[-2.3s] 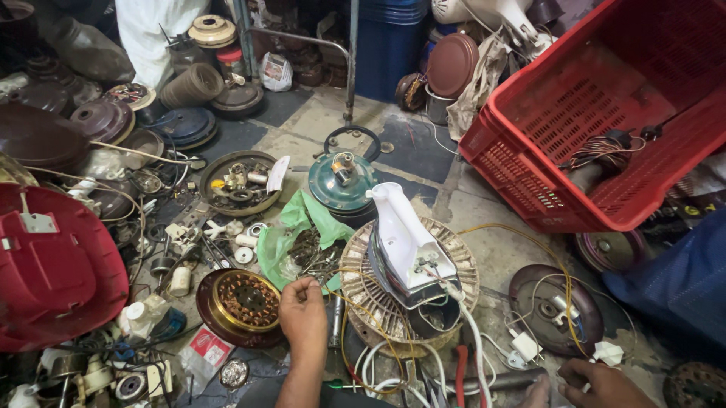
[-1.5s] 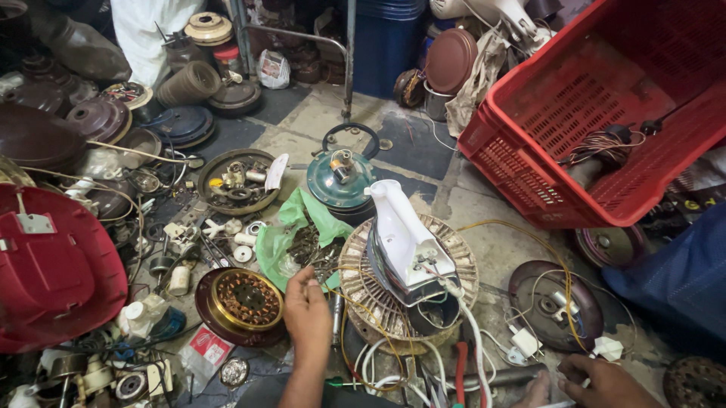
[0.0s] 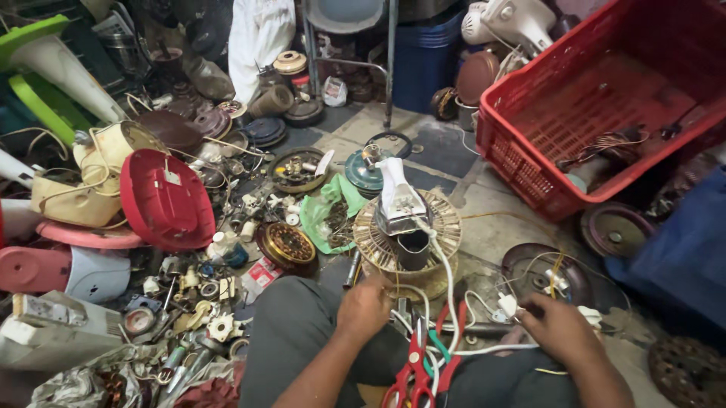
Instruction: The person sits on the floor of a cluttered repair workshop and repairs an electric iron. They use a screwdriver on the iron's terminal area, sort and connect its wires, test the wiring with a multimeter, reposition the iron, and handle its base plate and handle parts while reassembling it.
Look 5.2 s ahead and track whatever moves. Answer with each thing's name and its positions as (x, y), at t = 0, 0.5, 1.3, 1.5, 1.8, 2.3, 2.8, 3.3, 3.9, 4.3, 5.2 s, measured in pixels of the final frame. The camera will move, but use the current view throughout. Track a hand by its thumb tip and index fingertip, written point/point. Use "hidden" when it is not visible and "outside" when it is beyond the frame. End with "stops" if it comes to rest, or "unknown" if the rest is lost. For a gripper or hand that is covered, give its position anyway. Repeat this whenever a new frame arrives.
white electric iron with cord: (399, 198) (399, 198) (399, 198) (405, 207) (404, 206) (413, 212) (403, 189) (410, 218) (405, 233) (405, 239) (410, 200)
black cylindrical cup: (413, 248) (413, 248) (413, 248) (413, 248) (413, 248) (413, 248) (459, 295) (468, 210) (448, 201) stops
white plastic iron handle cover: (390, 167) (390, 167) (390, 167) (394, 170) (394, 170) (401, 173) (395, 151) (391, 189) (386, 199) (387, 197) hidden
left hand: (384, 293)/(389, 285) (424, 337)/(420, 334) (373, 207)/(370, 195) (388, 192)/(386, 183) (390, 204)/(388, 196) (405, 185)/(396, 175) (430, 186)/(423, 160) (441, 220)/(431, 210) (414, 241)/(415, 215) (423, 227)/(416, 218) (428, 176)/(411, 173)
right hand: (519, 314)/(522, 303) (575, 326)/(580, 317) (433, 262)/(450, 238) (432, 260)/(455, 236) (432, 266)/(433, 249) (430, 288)/(441, 267) (478, 331)/(492, 324) (480, 227)/(492, 221) (496, 279)/(502, 263) outside/(429, 397) (466, 350)/(473, 328)

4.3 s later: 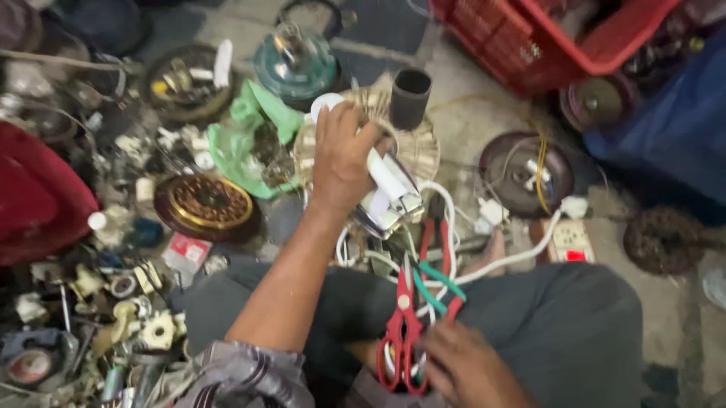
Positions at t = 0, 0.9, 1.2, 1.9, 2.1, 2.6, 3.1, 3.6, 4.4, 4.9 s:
white electric iron with cord: (369, 170) (363, 107) (352, 104) (371, 118) (380, 140) (357, 114) (350, 99) (340, 75) (353, 125) (374, 118)
black cylindrical cup: (410, 99) (410, 99) (410, 99) (390, 179) (397, 199) (387, 183) (384, 170) (381, 170) (376, 185) (376, 180)
left hand: (386, 142)/(375, 132) (377, 60)/(352, 59) (361, 50)/(336, 58) (372, 56)/(348, 62) (384, 80)/(363, 83) (356, 56)/(331, 62) (355, 36)/(331, 48) (344, 25)/(324, 35) (342, 74)/(331, 48) (348, 75)/(351, 54)
right hand: (427, 350)/(424, 329) (451, 266)/(455, 240) (451, 208)/(464, 174) (386, 203)/(403, 163) (392, 220)/(402, 192) (380, 213)/(391, 169) (375, 200)/(389, 160) (371, 202)/(388, 155) (373, 211)/(382, 170) (380, 208)/(386, 175)

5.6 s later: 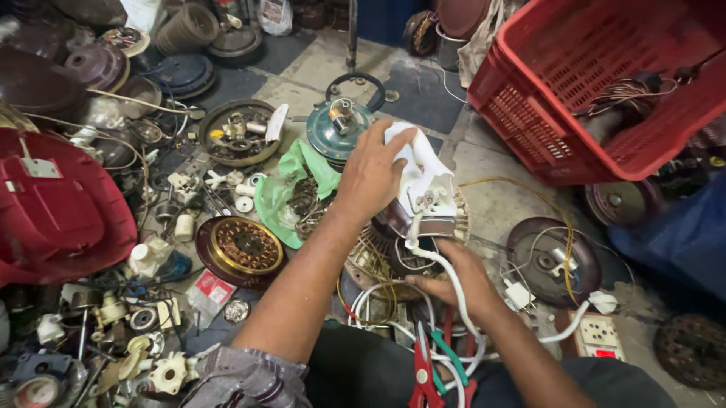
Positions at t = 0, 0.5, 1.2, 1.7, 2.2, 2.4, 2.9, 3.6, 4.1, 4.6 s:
white electric iron with cord: (420, 184) (413, 188) (404, 186) (403, 181) (407, 177) (404, 177) (396, 172) stops
green-handled screwdriver with yellow shaft: hidden hidden hidden hidden (538, 280) (471, 237) (453, 217) (452, 217) (450, 217) (441, 197)
left hand: (402, 164)/(414, 130) (410, 163)/(418, 153) (368, 199)/(364, 162) (357, 231)/(352, 208) (387, 180)/(382, 151) (389, 159)/(379, 139) (394, 135)/(383, 132) (389, 133)/(383, 131) (390, 133)/(377, 129) (396, 132)/(374, 127)
right hand: (411, 280)/(424, 246) (412, 275)/(425, 236) (497, 390)/(500, 368) outside (565, 307)/(575, 271) (482, 274)/(500, 247) (456, 240)/(475, 217) (455, 241)/(474, 218) (452, 236)/(471, 217) (448, 236)/(451, 203)

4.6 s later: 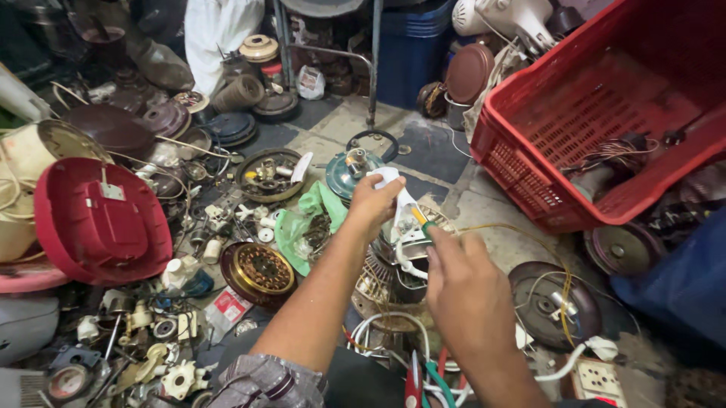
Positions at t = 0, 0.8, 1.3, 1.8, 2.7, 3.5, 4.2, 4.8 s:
white electric iron with cord: (399, 215) (426, 221) (425, 226) (428, 225) (426, 237) (420, 237) stops
green-handled screwdriver with yellow shaft: (428, 227) (488, 242) (475, 247) (470, 233) (472, 252) (489, 275) (491, 289) (504, 304)
white plastic iron handle cover: (386, 177) (404, 182) (403, 183) (405, 183) (411, 187) (404, 186) stops
left hand: (401, 179)/(384, 176) (434, 186)/(436, 189) (430, 195)/(432, 195) (437, 195)/(434, 193) (394, 181)/(405, 174) (398, 183)/(403, 172) (395, 197)/(415, 183) (392, 194)/(410, 182)
right hand: (433, 261)/(436, 232) (481, 246)/(477, 237) (477, 255)/(475, 233) (503, 266)/(485, 234) (491, 260)/(506, 236) (507, 299)/(523, 278) (504, 314)/(522, 298) (524, 343)/(540, 320)

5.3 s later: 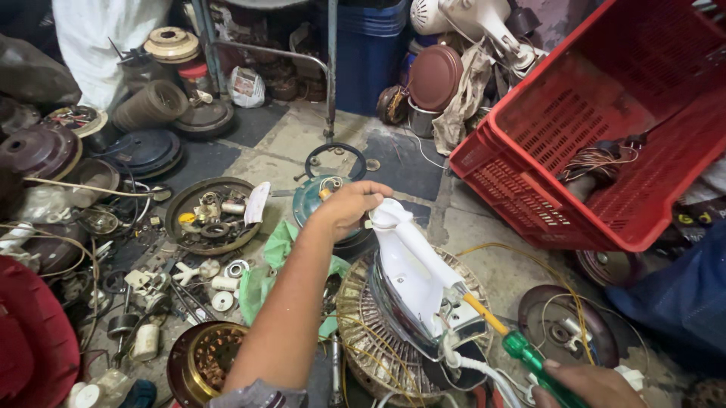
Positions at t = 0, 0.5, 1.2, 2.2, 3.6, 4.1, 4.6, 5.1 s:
white electric iron with cord: (420, 283) (420, 278) (420, 278) (424, 279) (407, 318) (406, 315) (438, 320) (440, 321)
green-handled screwdriver with yellow shaft: (516, 343) (515, 335) (579, 352) (529, 392) (516, 344) (506, 341) (511, 367) (516, 400)
white plastic iron handle cover: (388, 213) (344, 230) (362, 272) (394, 271) (372, 370) (338, 373) (358, 377) (385, 378)
left hand: (383, 197)/(392, 193) (349, 204)/(358, 198) (358, 238)/(355, 228) (404, 234)/(386, 218) (375, 317)/(339, 290) (357, 318)/(341, 289) (382, 321)/(369, 307) (386, 314)/(378, 305)
right hand: (537, 386)/(552, 367) (534, 370)/(549, 350) (632, 332)/(638, 325) (479, 349)/(468, 349) (508, 347)/(511, 336) (500, 346)/(503, 329) (503, 274)/(496, 261) (481, 251)/(475, 241)

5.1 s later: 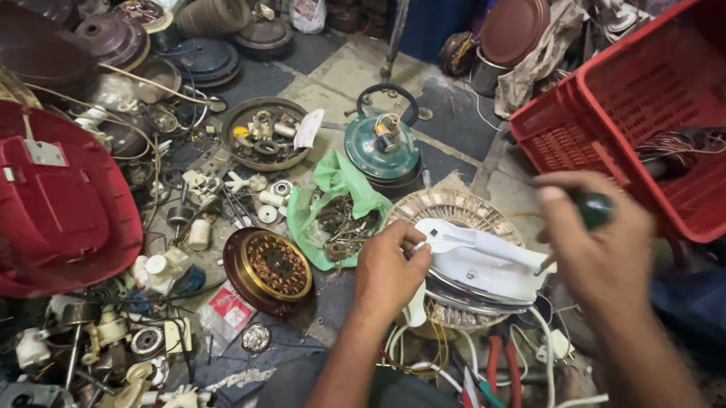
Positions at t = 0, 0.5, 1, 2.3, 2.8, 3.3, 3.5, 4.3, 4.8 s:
white electric iron with cord: (476, 266) (471, 258) (461, 253) hidden (420, 238) (460, 253) (463, 256) (469, 255) (470, 251)
green-handled screwdriver with yellow shaft: (528, 354) (531, 393) (511, 385) (511, 385) (511, 385) (511, 385) (511, 385) hidden hidden
white plastic iron handle cover: (415, 305) (405, 302) (399, 293) hidden (364, 260) (384, 295) (393, 300) (410, 300) (416, 295)
thin yellow tester screwdriver: hidden hidden hidden hidden hidden hidden (480, 275) (432, 248) (443, 240)
left hand: (427, 250)/(419, 241) (422, 249)/(412, 235) (413, 240)/(407, 230) unknown
right hand: (545, 201)/(539, 192) outside/(520, 374) outside outside unknown

